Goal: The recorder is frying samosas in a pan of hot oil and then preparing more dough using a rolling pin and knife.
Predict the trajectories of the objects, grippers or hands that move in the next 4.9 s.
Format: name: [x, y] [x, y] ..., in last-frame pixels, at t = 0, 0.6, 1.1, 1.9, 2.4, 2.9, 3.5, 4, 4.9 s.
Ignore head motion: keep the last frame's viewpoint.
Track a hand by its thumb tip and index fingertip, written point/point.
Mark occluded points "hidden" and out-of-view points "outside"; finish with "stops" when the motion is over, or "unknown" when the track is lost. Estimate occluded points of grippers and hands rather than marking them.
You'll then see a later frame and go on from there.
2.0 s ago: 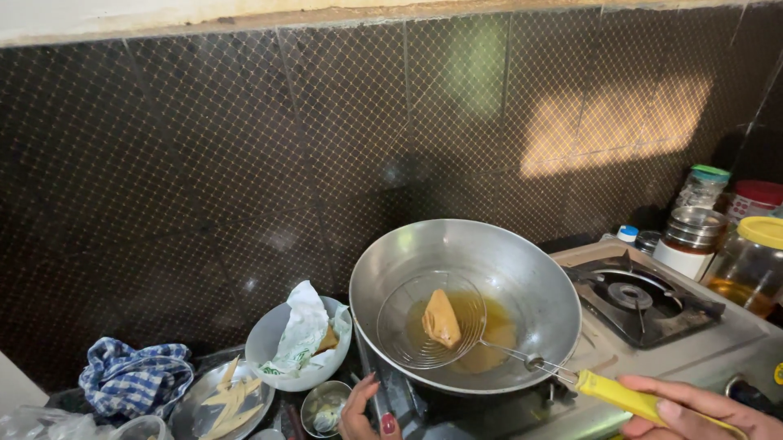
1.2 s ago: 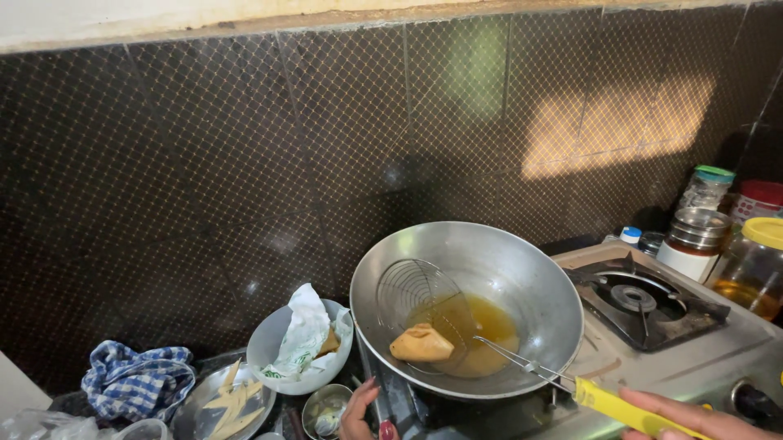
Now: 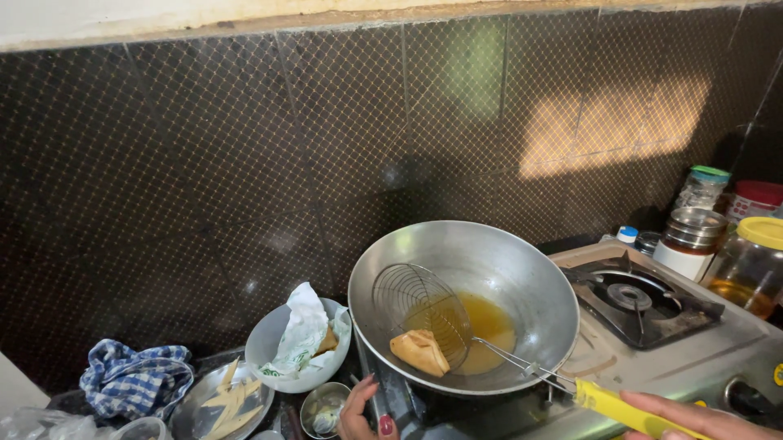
wire skimmer with yellow handle: [532, 369] [532, 371] [532, 372] [531, 372] [529, 370] [529, 369] [532, 364] [544, 351] [555, 336]
fried golden samosa: [420, 352] [419, 353] [419, 353] [418, 353] [417, 353] [416, 350] [419, 350] [418, 326] [447, 282]
right hand: [659, 431]/[625, 397] [666, 429]/[628, 402] [666, 429]/[627, 404] [663, 431]/[624, 404] [661, 425]/[622, 403] [661, 427]/[623, 404] [669, 423]/[643, 405] [680, 395]/[654, 386] [688, 387]/[661, 381]

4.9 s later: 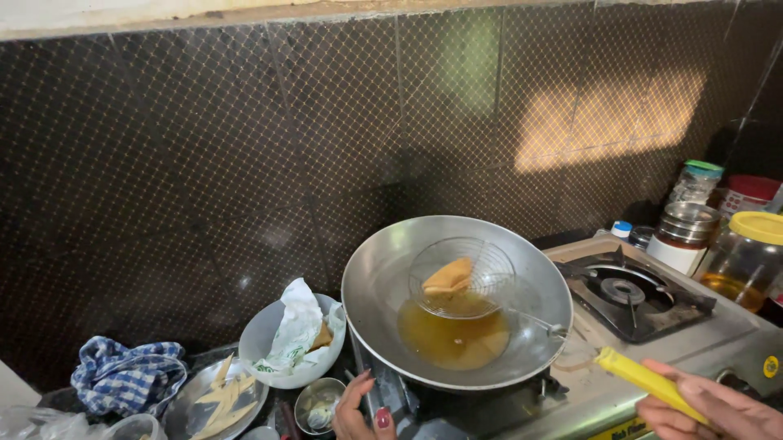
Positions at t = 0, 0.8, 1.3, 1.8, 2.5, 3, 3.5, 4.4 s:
wire skimmer with yellow handle: [555, 331] [553, 349] [553, 348] [558, 345] [564, 347] [568, 339] [572, 339] [564, 350]
fried golden samosa: [448, 277] [443, 300] [433, 313] [434, 295] [442, 309] [446, 281] [447, 284] [424, 306]
right hand: [689, 382]/[661, 377] [689, 390]/[661, 385] [701, 390]/[669, 384] [703, 392]/[672, 388] [710, 382]/[677, 379] [718, 385]/[682, 381] [715, 376]/[669, 373] [713, 386]/[679, 381]

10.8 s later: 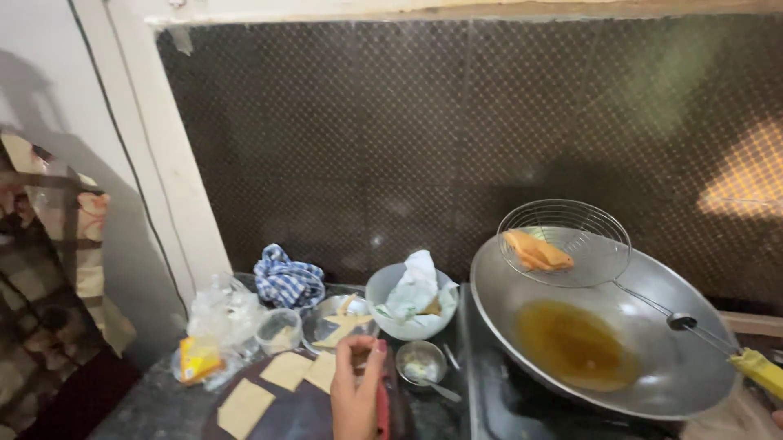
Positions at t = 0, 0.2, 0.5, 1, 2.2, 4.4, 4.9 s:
wire skimmer with yellow handle: hidden [616, 317] [530, 338] [493, 349] [432, 336] hidden [464, 338]
fried golden samosa: hidden [488, 253] [441, 290] [440, 312] [464, 299] stops
left hand: [380, 347]/[374, 343] [352, 353]/[352, 356] [329, 355]/[332, 359] [301, 353]/[302, 354] [314, 337]/[313, 338] [383, 319]/[379, 318] [384, 318]/[381, 313]

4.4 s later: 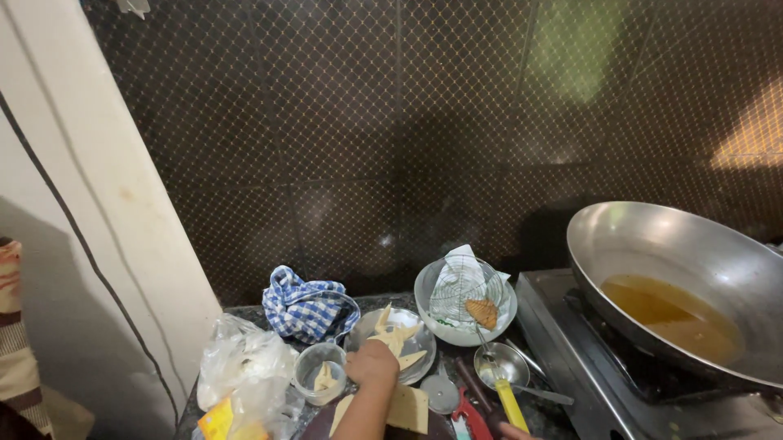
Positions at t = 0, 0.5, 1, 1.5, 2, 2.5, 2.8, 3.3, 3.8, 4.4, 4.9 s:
dark wooden rolling pin: [475, 391] [475, 391] [475, 391] [475, 391] [475, 391] [475, 391] [475, 391] [475, 391] outside outside outside
left hand: [381, 353]/[375, 353] [384, 353]/[377, 347] [426, 398]/[412, 376] [404, 430]/[398, 417] outside outside outside outside outside outside outside

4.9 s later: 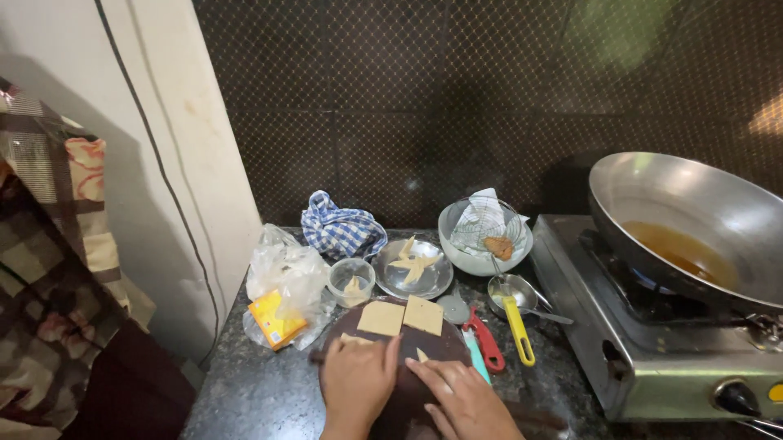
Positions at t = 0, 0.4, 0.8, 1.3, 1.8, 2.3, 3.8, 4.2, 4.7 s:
long tapered dough strip: [423, 359] [423, 359] [423, 359] [423, 359] [423, 359] [423, 359] [428, 385] [427, 397] [422, 368]
dark wooden rolling pin: [418, 387] [408, 384] [399, 365] [397, 392] [403, 409] [445, 372] [555, 380] stops
knife with teal handle: [475, 352] [475, 352] [475, 352] [475, 352] [475, 352] [475, 352] [475, 352] [475, 369] [485, 380]
left hand: [397, 339]/[380, 356] [351, 344]/[335, 356] [347, 333]/[338, 322] [352, 364]/[333, 354] [361, 378]/[342, 377] [411, 325]/[393, 317] [422, 352]/[400, 332] [430, 381]/[432, 346] [413, 381]/[413, 339]
right hand: [429, 410]/[414, 363] [462, 340]/[458, 330] [447, 315]/[444, 307] [452, 345]/[449, 337] [463, 366]/[459, 358] [461, 378]/[480, 363] [486, 371]/[487, 355] [477, 365]/[477, 341] [480, 388]/[490, 373]

